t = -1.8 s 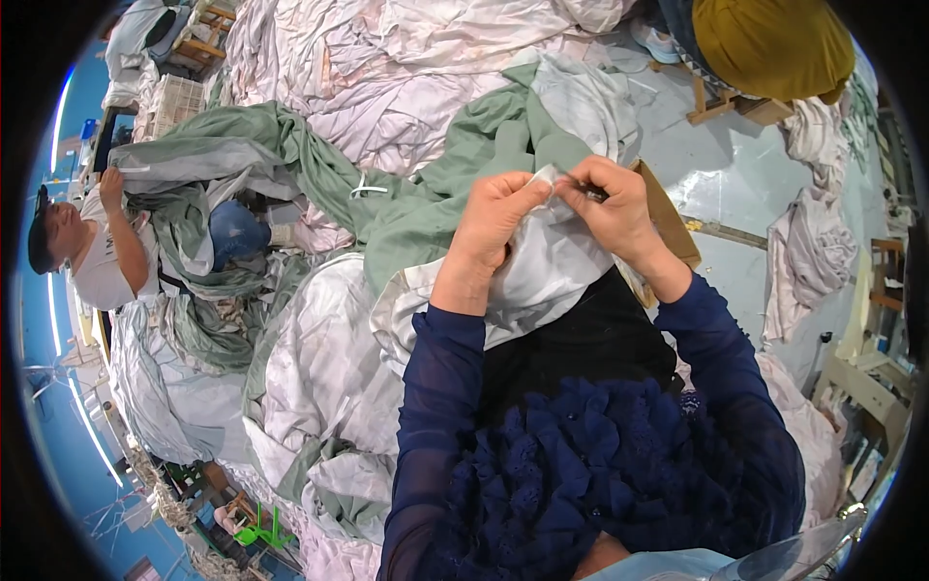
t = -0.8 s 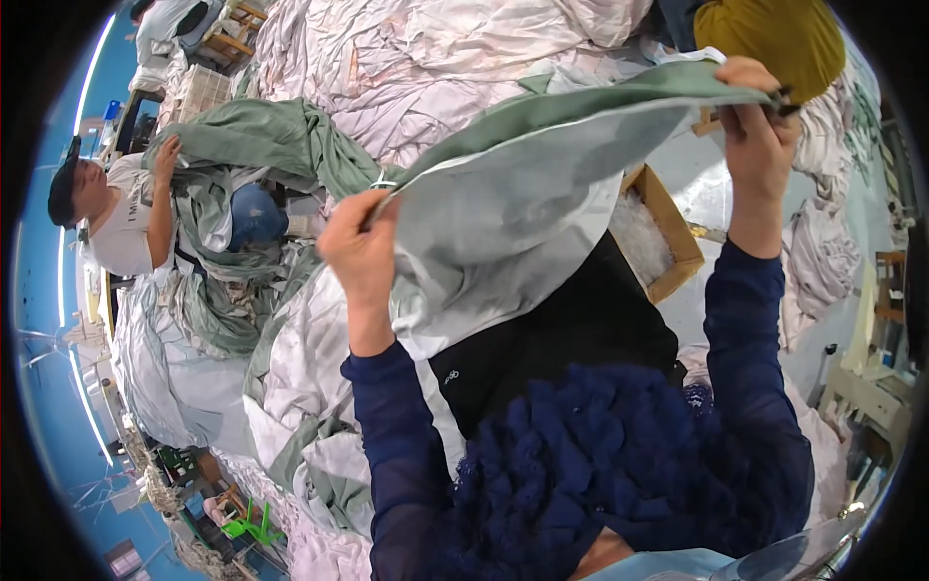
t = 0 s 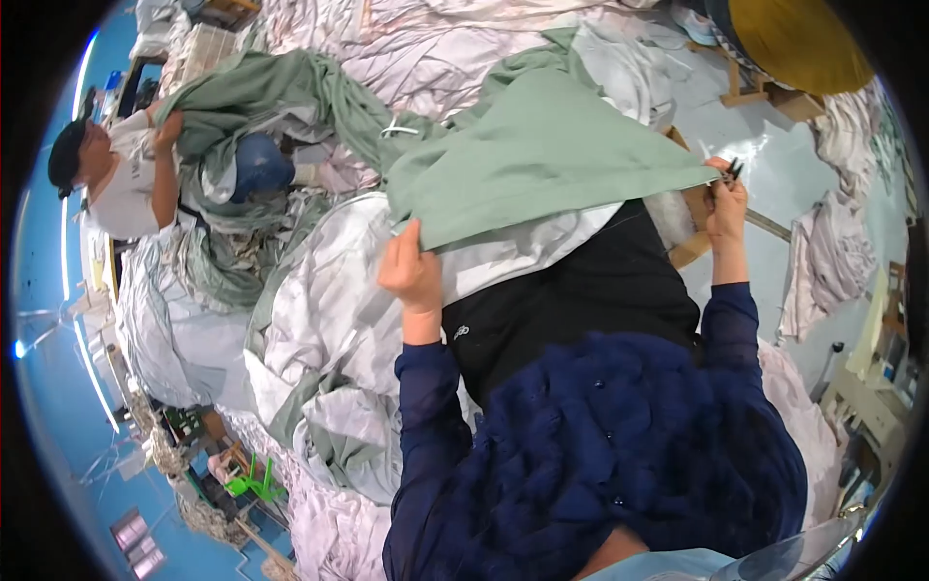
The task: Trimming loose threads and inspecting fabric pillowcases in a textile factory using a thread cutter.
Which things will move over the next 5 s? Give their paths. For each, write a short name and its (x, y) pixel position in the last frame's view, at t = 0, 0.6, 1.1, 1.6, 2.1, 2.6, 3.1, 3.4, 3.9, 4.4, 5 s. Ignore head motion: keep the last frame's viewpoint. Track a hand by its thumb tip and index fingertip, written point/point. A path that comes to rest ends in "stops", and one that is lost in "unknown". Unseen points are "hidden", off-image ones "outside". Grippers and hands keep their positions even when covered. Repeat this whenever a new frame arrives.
green and white fabric cover: (523, 167) (520, 170) (527, 168) (524, 166) (532, 166) (528, 167) (513, 177) (522, 183) (516, 165) (488, 165) (444, 229)
black thread cutter: (732, 173) (649, 210) (795, 182) (635, 210) (643, 214) (750, 184) (600, 212) (639, 163) (605, 162) (612, 122) hidden
left hand: (411, 247)/(416, 223) (421, 241)/(422, 218) (427, 229)/(427, 214) (435, 218)/(434, 208) (439, 214)/(437, 204) (436, 211)/(432, 204) (403, 232)/(400, 217) (308, 315)/(300, 303) (466, 202)/(417, 171) (404, 126)/(404, 116) (153, 554)/(143, 542)
right hand: (711, 174)/(711, 163) (639, 213)/(639, 190) (773, 181)/(769, 185) (627, 209)/(634, 203) (629, 223)/(635, 201) (731, 187)/(732, 191) (600, 202)/(597, 168) (627, 153)/(634, 141) (594, 166)/(594, 151) (595, 118)/(592, 107) (508, 122)/(500, 102)

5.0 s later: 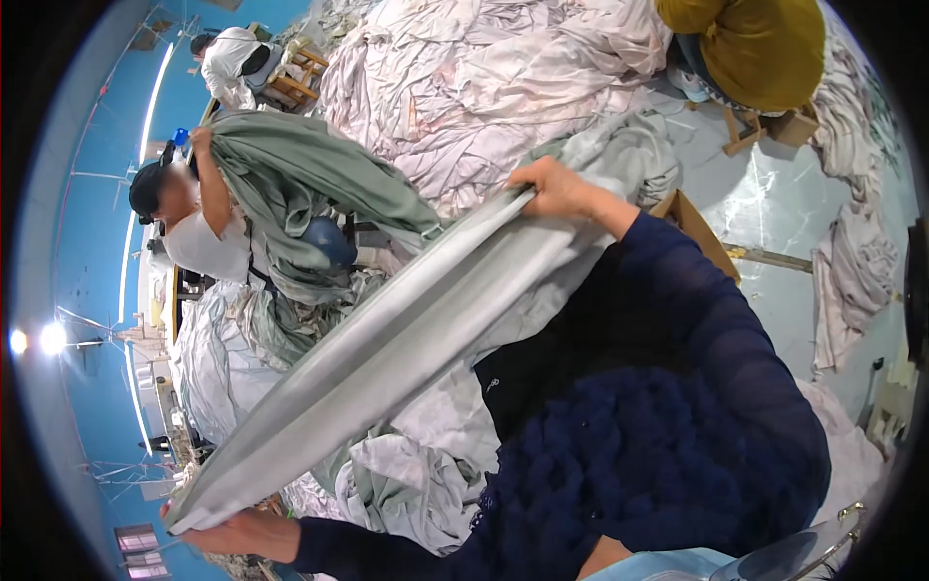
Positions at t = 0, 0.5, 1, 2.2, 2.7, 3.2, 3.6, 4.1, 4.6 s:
green and white fabric cover: (464, 283) (487, 278) (559, 236) (524, 228) (540, 244) (544, 248) (545, 239) (535, 242) (492, 280)
black thread cutter: hidden hidden (748, 140) (569, 53) (603, 201) (667, 202) (741, 252) (576, 271) (522, 193)
left hand: (178, 499)/(170, 494) (240, 503)/(244, 508) (281, 474)/(277, 474) (601, 186)/(534, 153) (521, 235)/(521, 227) (511, 246)/(505, 235) (511, 256)/(514, 245) (473, 251)/(466, 235) (440, 175)/(437, 156)
right hand: (520, 208)/(513, 193) (635, 125)/(634, 118) (728, 139)/(730, 135) (544, 87)/(553, 92) (578, 221)/(578, 189) (650, 200)/(651, 199) (738, 255)/(745, 236) (564, 287)/(560, 227) (486, 217)/(486, 203)

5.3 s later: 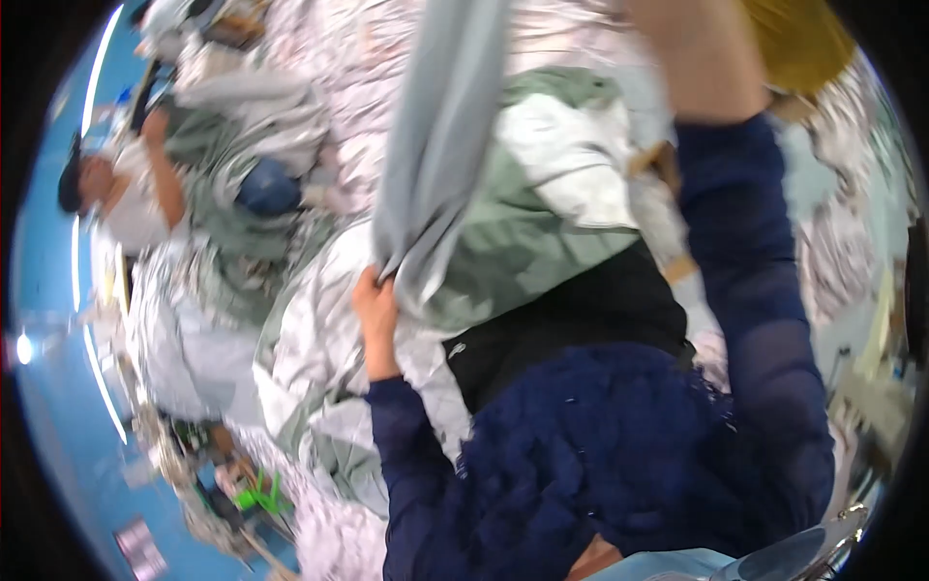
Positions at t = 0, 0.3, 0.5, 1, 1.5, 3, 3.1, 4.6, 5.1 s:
green and white fabric cover: (486, 203) (512, 192) (478, 206) (476, 228) (476, 222) (484, 197) (484, 197) (485, 201) (478, 190)
black thread cutter: (520, 82) (521, 67) (521, 59) (463, 184) (478, 149) (452, 214) (456, 212) (792, 201) (485, 209)
left hand: (386, 279)/(381, 274) (431, 271)/(429, 271) (438, 282)/(436, 284) (444, 286)/(426, 279) (436, 291)/(431, 285) (457, 241)/(399, 201) (458, 241)/(399, 201) (457, 238)/(405, 203) (460, 239)/(412, 202)
right hand: outside outside (514, 75)/(501, 56) (471, 199)/(446, 178) (479, 173)/(471, 160) (454, 221)/(448, 210) (456, 218)/(450, 209) (774, 192)/(777, 192) (482, 224)/(483, 206)

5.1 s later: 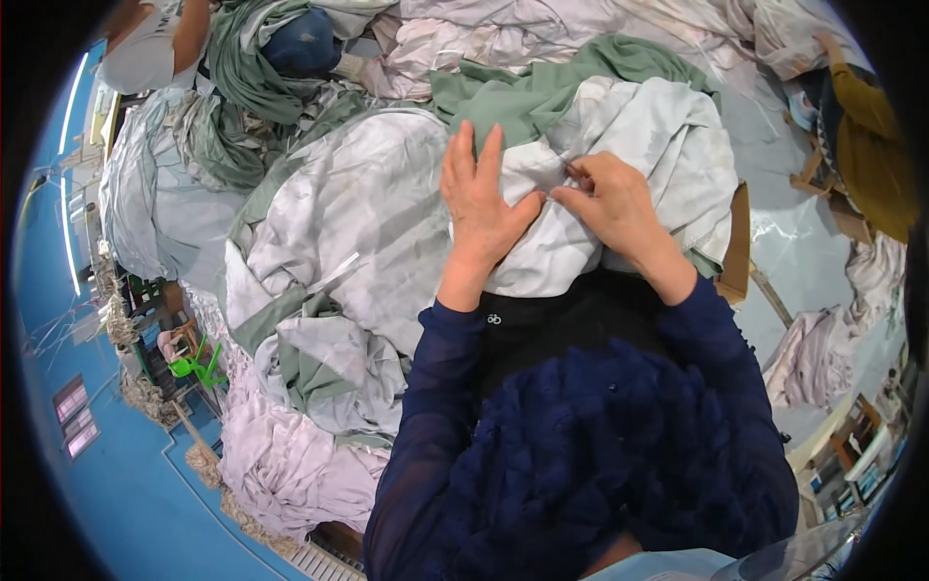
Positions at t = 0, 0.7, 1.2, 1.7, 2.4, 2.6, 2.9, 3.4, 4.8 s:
green and white fabric cover: (581, 153) (580, 170) (569, 170) (595, 164) (586, 165) (579, 174) (576, 170) (581, 183) (579, 152)
black thread cutter: (578, 176) (564, 132) (802, 157) (788, 278) (648, 156) (589, 149) (672, 179) (705, 204) (759, 31)
left hand: (534, 195)/(498, 131) (537, 192)/(500, 129) (537, 198)/(497, 129) (518, 177)/(492, 147) (499, 199)/(496, 194) (513, 231)/(526, 222) (503, 246)/(511, 230) (442, 265)/(440, 246) (421, 283)/(423, 274)
right hand: (569, 191)/(577, 172) (545, 148)/(548, 156) (781, 142)/(777, 146) (782, 273)/(782, 278) (632, 162)/(612, 122) (596, 158)/(562, 131) (664, 174)/(656, 163) (706, 193)/(702, 185) (747, 43)/(741, 34)

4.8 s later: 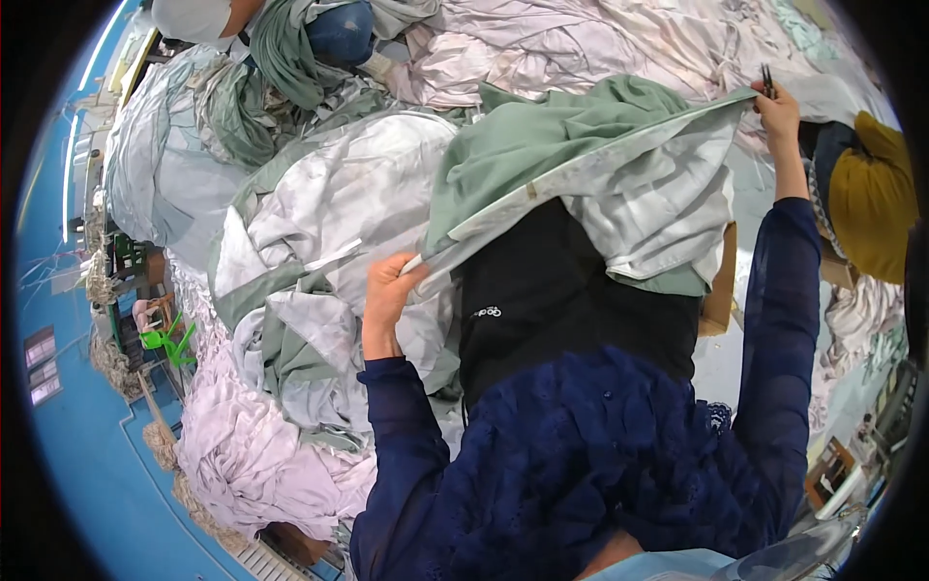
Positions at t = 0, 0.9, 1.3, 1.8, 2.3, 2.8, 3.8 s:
green and white fabric cover: (595, 167) (579, 154) (587, 163) (588, 168) (585, 171) (585, 163) (580, 174)
black thread cutter: (768, 83) (556, 186) (697, 129) (792, 314) (783, 266) (572, 205) (615, 225)
left hand: (426, 270)/(429, 261) (481, 234)/(474, 235) (475, 230)/(472, 233) (477, 222)/(474, 224) (496, 225)/(491, 207) (493, 238)/(498, 233) (484, 251)/(486, 248)
right hand: (756, 93)/(751, 85) (550, 186)/(557, 177) (674, 129)/(671, 142) (782, 303)/(777, 313) (769, 261)/(786, 249) (572, 212)/(551, 184) (628, 223)/(620, 208)

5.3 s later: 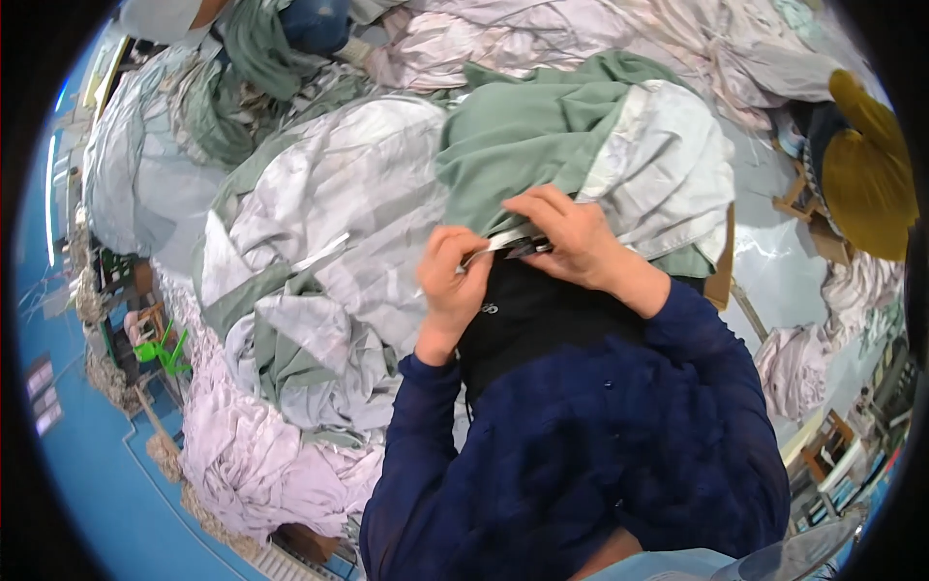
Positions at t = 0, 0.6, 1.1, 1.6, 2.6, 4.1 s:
green and white fabric cover: (588, 163) (564, 162) (604, 122) (582, 137) (569, 129) (533, 143)
black thread cutter: (528, 248) (670, 139) (773, 14) (670, 29) (563, 140) (571, 150)
left hand: (484, 246)/(482, 242) (473, 254)/(465, 246) (386, 297)/(379, 300) (422, 237)/(421, 237) (442, 240)/(441, 244) (407, 253)/(411, 255)
right hand: (531, 249)/(513, 203) (632, 141)/(638, 141) (735, 11)/(731, 11) (656, 30)/(668, 30) (542, 151)/(549, 157) (578, 143)/(557, 114)

